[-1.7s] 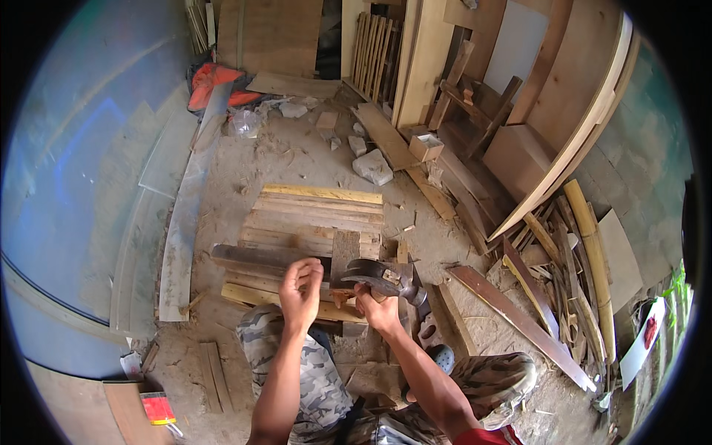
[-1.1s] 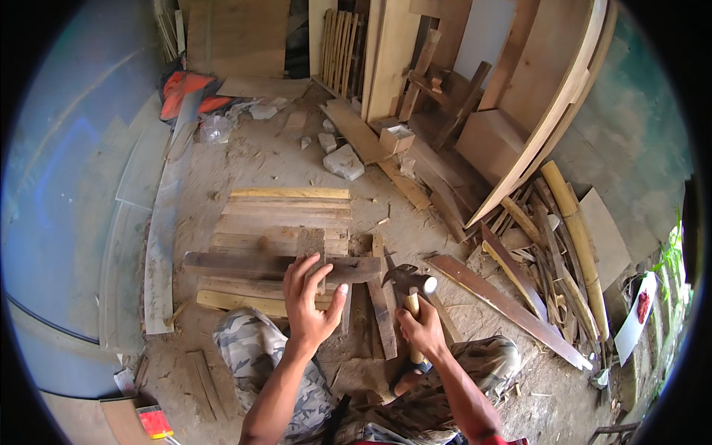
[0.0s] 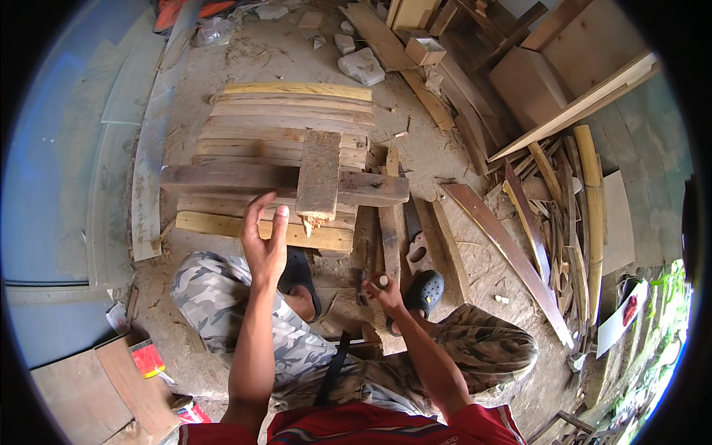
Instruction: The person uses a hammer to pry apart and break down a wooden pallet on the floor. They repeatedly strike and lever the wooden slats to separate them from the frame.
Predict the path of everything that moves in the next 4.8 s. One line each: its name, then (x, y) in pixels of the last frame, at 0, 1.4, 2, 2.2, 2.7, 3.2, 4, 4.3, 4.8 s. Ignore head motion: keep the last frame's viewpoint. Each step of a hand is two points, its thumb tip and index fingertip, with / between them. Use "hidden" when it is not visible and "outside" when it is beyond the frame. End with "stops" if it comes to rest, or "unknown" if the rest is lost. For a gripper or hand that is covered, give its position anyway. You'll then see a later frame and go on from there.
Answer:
claw hammer with wooden handle: (373, 287) (373, 264) (370, 256) (397, 267) (437, 297) (428, 303) (403, 247) (378, 251) (383, 246)
left hand: (283, 208)/(271, 196) (270, 211)/(274, 215) (278, 206)/(279, 208) (268, 210)/(274, 213) (398, 284)/(406, 271) (371, 280)/(397, 278) (283, 201)/(242, 194) (283, 200)/(245, 194) (285, 203)/(248, 194)
right hand: (366, 282)/(369, 284) (366, 249)/(371, 261) (364, 247)/(367, 256) (430, 243)/(424, 255) (487, 278)/(475, 295) (505, 290)/(484, 305) (412, 210)/(419, 240) (381, 222)/(385, 243) (395, 217)/(397, 234)

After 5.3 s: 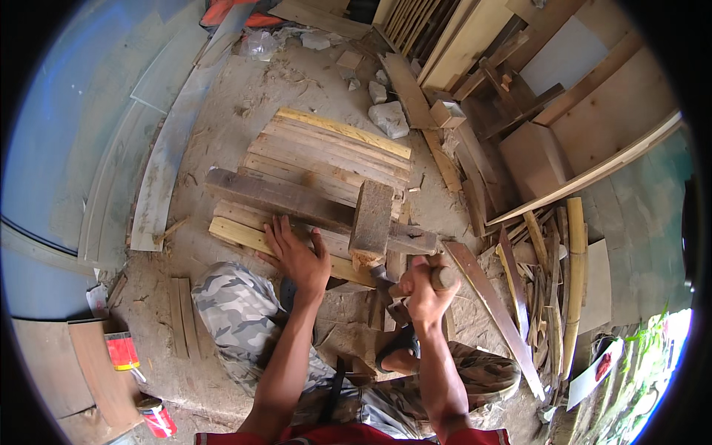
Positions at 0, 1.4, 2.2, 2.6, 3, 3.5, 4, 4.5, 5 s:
claw hammer with wooden handle: (407, 286) (470, 328) (436, 295) (425, 308) (417, 314) (416, 314) (412, 283) (402, 277) (409, 290)
left hand: (315, 232)/(284, 217) (383, 313)/(382, 292) (347, 269)/(340, 245) (373, 297)/(381, 290) (361, 298)/(368, 304) (362, 297)/(367, 299) (296, 261)/(309, 256) (302, 260)/(312, 258) (317, 260)/(326, 259)
right hand: (417, 259)/(417, 277) (525, 317)/(510, 331) (503, 267)/(490, 287) (503, 283)/(491, 300) (494, 294)/(480, 312) (491, 299)/(476, 313) (415, 253)/(421, 266) (401, 257)/(408, 266) (423, 270)/(428, 280)

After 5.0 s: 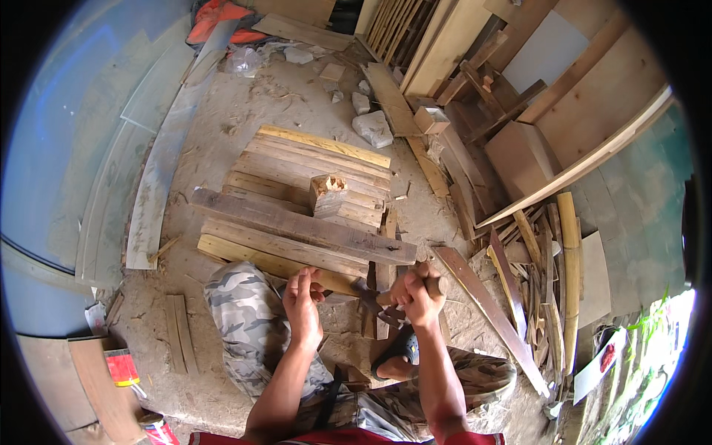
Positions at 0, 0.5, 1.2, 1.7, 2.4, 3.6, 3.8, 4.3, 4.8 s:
claw hammer with wooden handle: (394, 296) (437, 326) (426, 335) (446, 350) (432, 335) (450, 255) (422, 226) (416, 238) (415, 234)
short wooden block with splintered end: (327, 195) (327, 195) (327, 195) (327, 195) (325, 229) (371, 245) (371, 254) stops
left hand: (305, 272)/(314, 271) (399, 338)/(392, 316) (401, 320)/(400, 322) (359, 253)/(324, 215) (313, 237)/(291, 233) (375, 269)/(359, 264) (379, 270)/(359, 259) (365, 267)/(327, 245) (299, 248)/(302, 211)
right hand: (407, 276)/(412, 285) (503, 308)/(492, 324) (492, 326)/(479, 336) (488, 351)/(477, 356) (451, 327)/(448, 336) (537, 243)/(511, 245) (506, 220)/(480, 225) (499, 242)/(475, 245) (491, 239)/(468, 239)

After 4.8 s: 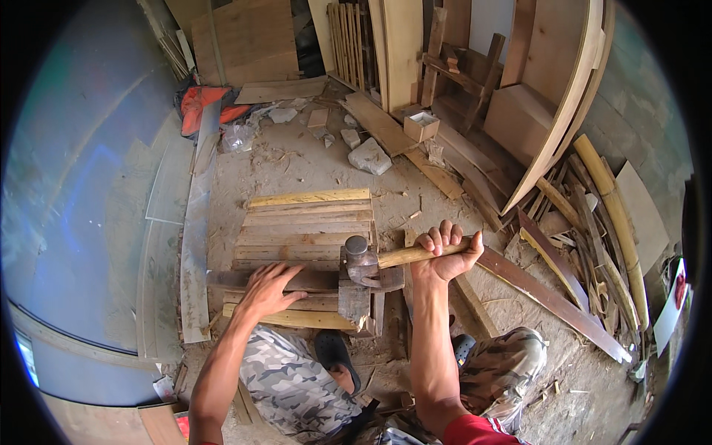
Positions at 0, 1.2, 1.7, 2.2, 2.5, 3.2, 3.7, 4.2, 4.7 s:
claw hammer with wooden handle: (396, 257) (408, 259) (398, 263) (411, 260) (408, 258) (402, 261) (399, 262) (405, 254) (408, 249)
short wooden block with splintered end: (355, 291) (375, 291) (369, 290) (373, 282) (368, 281) (361, 282) (351, 289) stops
long dark wooden beam: (306, 280) (316, 297) stops
slatted wooden pallet: (301, 254) (308, 268) stops
left hand: (305, 298)/(300, 265) (277, 328)/(296, 319) (399, 312)/(349, 273) (395, 302)/(353, 271) (392, 302)/(349, 269) (387, 303)/(344, 271) (357, 289)/(306, 255) (396, 274)/(377, 243) (399, 273)/(377, 263)
right hand: (483, 234)/(456, 243) (494, 221)/(465, 236) (488, 220)/(455, 240) (495, 221)/(466, 236) (492, 219)/(463, 233) (487, 214)/(456, 231) (477, 205)/(454, 226) (467, 202)/(449, 220) (504, 214)/(468, 214)

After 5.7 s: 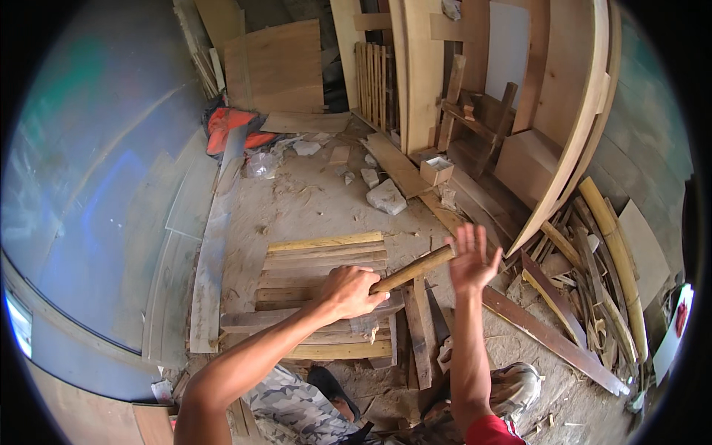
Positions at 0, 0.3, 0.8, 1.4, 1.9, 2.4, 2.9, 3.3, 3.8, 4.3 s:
claw hammer with wooden handle: (396, 279) (389, 284) (379, 277) (368, 273) (361, 277) (408, 276) (408, 278) (397, 275) (392, 278) (398, 272)
left hand: (386, 298)/(369, 292) (380, 301)/(367, 290) (369, 294)/(355, 287) (357, 293)/(344, 285) (360, 294)/(346, 287) (402, 293)/(385, 285) (402, 297)/(386, 290) (394, 299)/(378, 292) (385, 294)/(374, 286) (390, 290)/(379, 281)
right hand: (502, 247)/(480, 226) (460, 227)/(439, 204) (453, 223)/(433, 201) (489, 237)/(480, 217) (424, 235)/(391, 243) (468, 233)/(442, 250) (485, 219)/(456, 198) (481, 212)/(455, 187) (461, 214)/(436, 192) (475, 210)/(459, 193)

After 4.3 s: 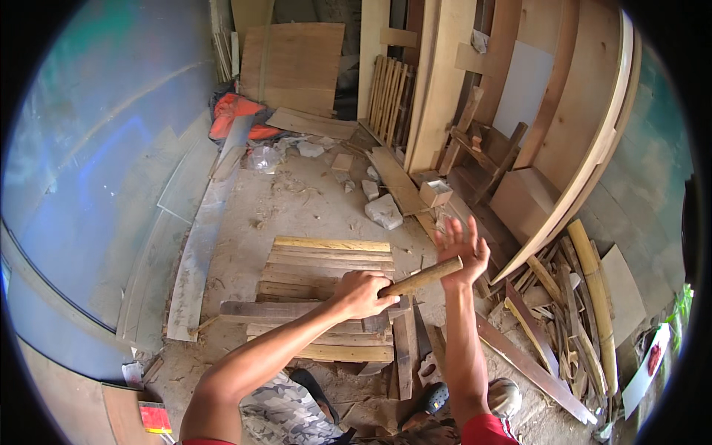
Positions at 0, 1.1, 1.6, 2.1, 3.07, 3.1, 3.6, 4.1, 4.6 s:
claw hammer with wooden handle: (405, 285) (403, 279) (395, 278) (381, 274) (389, 279) (388, 278) (396, 273) (395, 272) (390, 267)
left hand: (396, 301)/(385, 292) (396, 295)/(385, 288) (387, 298)/(376, 291) (380, 292)/(375, 285) (384, 293)/(375, 283) (386, 293)/(376, 283) (380, 282)/(375, 279) (392, 289)/(373, 286) (387, 286)/(377, 283)
right hand: (483, 238)/(471, 220) (502, 236)/(490, 223) (492, 235)/(479, 222) (455, 210)/(433, 198) (426, 240)/(418, 246) (424, 239)/(419, 248) (427, 234)/(427, 244) (490, 232)/(455, 229) (501, 205)/(476, 190)

